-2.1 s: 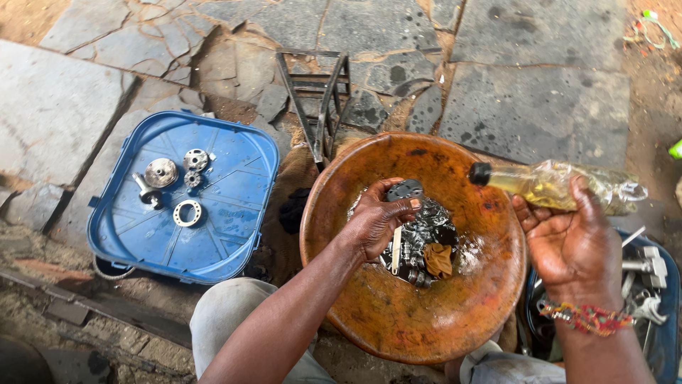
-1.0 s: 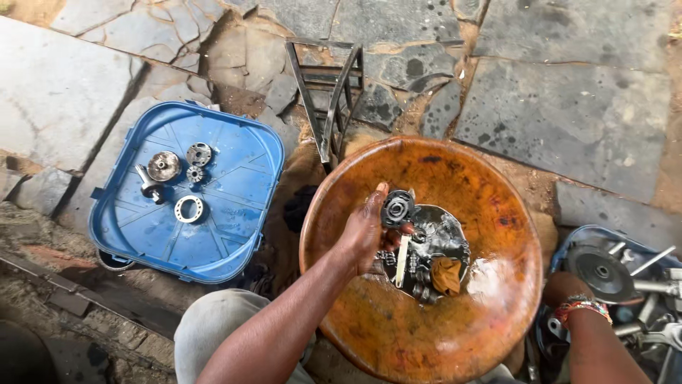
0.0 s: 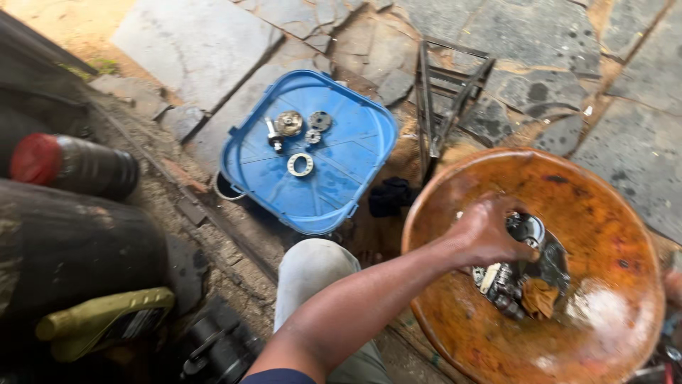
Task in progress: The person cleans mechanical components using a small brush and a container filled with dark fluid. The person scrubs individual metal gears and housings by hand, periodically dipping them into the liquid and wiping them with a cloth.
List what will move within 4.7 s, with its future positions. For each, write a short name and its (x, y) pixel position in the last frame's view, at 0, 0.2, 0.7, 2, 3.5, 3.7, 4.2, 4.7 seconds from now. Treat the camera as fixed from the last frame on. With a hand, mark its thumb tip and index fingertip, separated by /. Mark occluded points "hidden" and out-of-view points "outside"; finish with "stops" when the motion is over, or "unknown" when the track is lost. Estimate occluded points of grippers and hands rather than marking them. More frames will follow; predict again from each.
round dark metal housing: (524, 230) (535, 229) (527, 224) (332, 141) (343, 156) stops
white toothbrush: (491, 276) (491, 276) (491, 276) (491, 276) (506, 250) (501, 254) (524, 232) (604, 269)
orange-brown cloth: (539, 297) (539, 297) (539, 297) (539, 297) (535, 304) (545, 304) (552, 317) (552, 317)
left hand: (534, 257)/(520, 208) (543, 259)/(540, 202) (538, 260)/(531, 196) (341, 157)/(327, 130) (512, 255)/(497, 245) (506, 252)/(506, 231) (526, 231)/(531, 212) (504, 272)/(504, 265)

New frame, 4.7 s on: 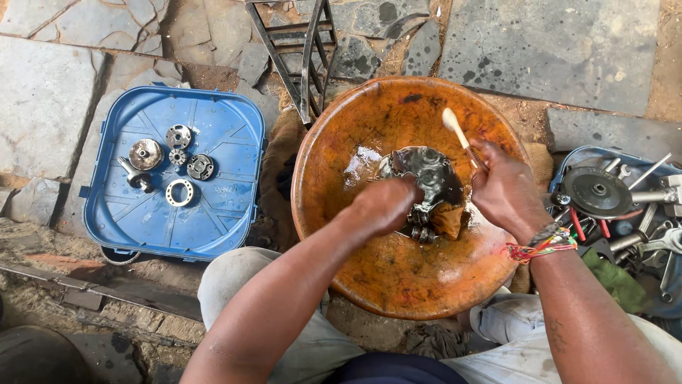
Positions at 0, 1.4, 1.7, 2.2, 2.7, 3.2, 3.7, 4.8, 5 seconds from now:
white toothbrush: (472, 157) (444, 181) (444, 177) (475, 168) (449, 180) (471, 167) (449, 170) (463, 170) (447, 166)
small cylindrical metal part: hidden (405, 151) (403, 160) (405, 166) (407, 176) (401, 160) (406, 162) (398, 161) (401, 165)
left hand: (405, 198)/(405, 191) (392, 144)/(408, 141) (394, 149)/(409, 146) (412, 177)/(423, 157) (409, 180)/(421, 160) (397, 166)/(406, 148) (406, 173)/(416, 154) (401, 170)/(404, 153) (403, 172)/(410, 155)
right hand: (473, 167)/(471, 142) (463, 192)/(441, 178) (459, 185)/(439, 172) (468, 172)/(463, 167) (453, 182)/(450, 175) (466, 173)/(468, 165) (454, 175)/(451, 168) (457, 177)/(456, 170) (445, 172)/(443, 164)

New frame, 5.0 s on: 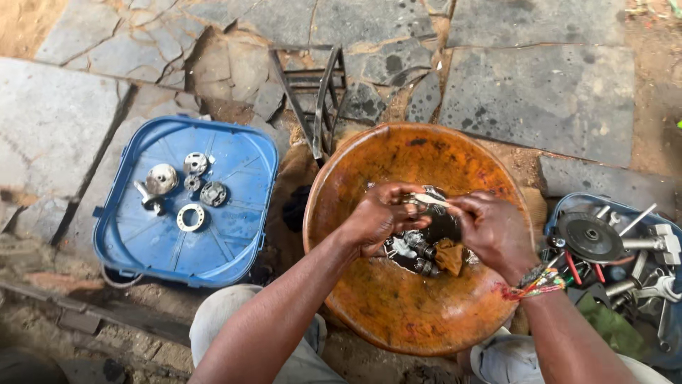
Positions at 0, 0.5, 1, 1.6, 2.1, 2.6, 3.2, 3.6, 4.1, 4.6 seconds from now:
white toothbrush: (451, 206) (485, 226) (467, 212) (474, 219) (448, 216) (477, 209) (452, 209) (457, 214) (468, 228) (448, 225)
small cylindrical metal part: (411, 202) (411, 205) (414, 207) (411, 199) (411, 203) (411, 199) (414, 202) (412, 201) (393, 200) (402, 205)
left hand: (413, 208)/(420, 192) (410, 206)/(418, 192) (414, 210)/(421, 198) (408, 206)/(418, 185) (417, 215)/(425, 191) (420, 211)/(426, 186) (417, 216)/(423, 189) (417, 215)/(424, 188) (403, 206)/(405, 187) (405, 208)/(412, 196)
right hand: (454, 211)/(452, 203) (481, 223)/(479, 223) (458, 211)/(456, 202) (471, 221)/(469, 219) (453, 218)/(451, 214) (476, 211)/(472, 203) (457, 216)/(452, 208) (453, 215)/(450, 206) (462, 225)/(460, 227) (452, 227)/(446, 221)

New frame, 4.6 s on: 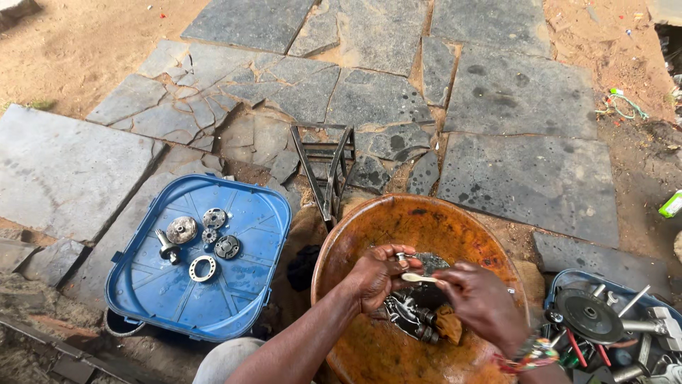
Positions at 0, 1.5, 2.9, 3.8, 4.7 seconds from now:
white toothbrush: (445, 282) (452, 276) (457, 273) (444, 282) (462, 288)
left hand: (404, 262)/(411, 251) (411, 260)/(416, 268) (410, 263)/(413, 266) (409, 263)/(411, 265) (405, 262)/(407, 258)
right hand: (449, 284)/(443, 278) (449, 278)/(446, 274) (454, 279)/(452, 275) (437, 282)/(436, 280) (456, 294)/(456, 294)

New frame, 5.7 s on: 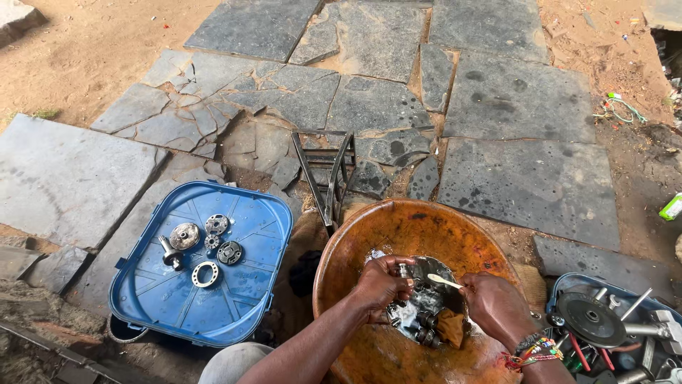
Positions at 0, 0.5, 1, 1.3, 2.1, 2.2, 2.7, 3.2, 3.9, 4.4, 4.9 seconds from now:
white toothbrush: (467, 289) (470, 294) (454, 290) (451, 288) (464, 278) (458, 285) (470, 283) (458, 277) (444, 276) (434, 274) (490, 270)
small cylindrical metal part: (403, 271) (406, 275) (402, 274) (410, 279) (408, 265) (411, 271) (408, 264) (414, 260) (414, 259) (420, 270) (405, 273)
left hand: (412, 282)/(413, 262) (408, 291)/(414, 265) (407, 290)/(409, 264) (415, 294)/(417, 270) (413, 278)/(413, 257) (412, 278)/(414, 257) (411, 279)/(413, 253) (413, 270)/(413, 253) (407, 261)/(413, 252) (419, 275)/(425, 271) (406, 275)/(407, 263)
right hand: (463, 292)/(462, 287) (473, 293)/(465, 288) (453, 295)/(445, 293) (444, 290)/(440, 288) (455, 284)/(456, 276) (454, 287)/(452, 279) (464, 282)/(460, 278) (456, 280)/(448, 271) (442, 279)/(433, 250) (440, 284)/(427, 253) (492, 274)/(479, 251)

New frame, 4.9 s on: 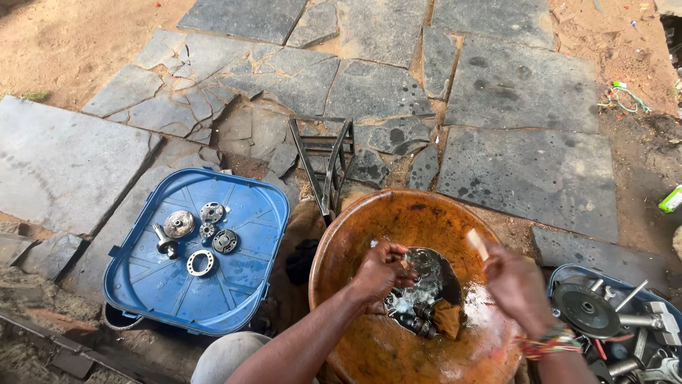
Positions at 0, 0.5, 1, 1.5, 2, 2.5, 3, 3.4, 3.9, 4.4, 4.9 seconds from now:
white toothbrush: (490, 261) (437, 270) (427, 278) (427, 271) (426, 274) (455, 283) (428, 271) (417, 283) (425, 273) (444, 266) (435, 273)
small cylindrical metal part: (405, 263) (407, 266) (400, 259) (393, 251) (401, 258) (401, 251) (403, 258) (398, 262) (398, 258) (401, 261) (407, 264)
left hand: (406, 266)/(407, 254) (413, 275)/(413, 269) (415, 278)/(414, 271) (407, 262)/(404, 254) (412, 269)/(413, 262) (405, 256)/(404, 248) (404, 262)/(409, 253) (393, 265)/(402, 259) (412, 265)/(400, 258) (408, 268)/(405, 260) (407, 267)/(416, 257)
right hand: (492, 266)/(479, 242) (440, 285)/(425, 265) (436, 287)/(408, 267) (439, 282)/(415, 252) (440, 286)/(411, 261) (459, 297)/(437, 274) (436, 282)/(410, 258) (420, 288)/(406, 270) (438, 283)/(418, 262) (450, 276)/(426, 256) (447, 285)/(421, 263)

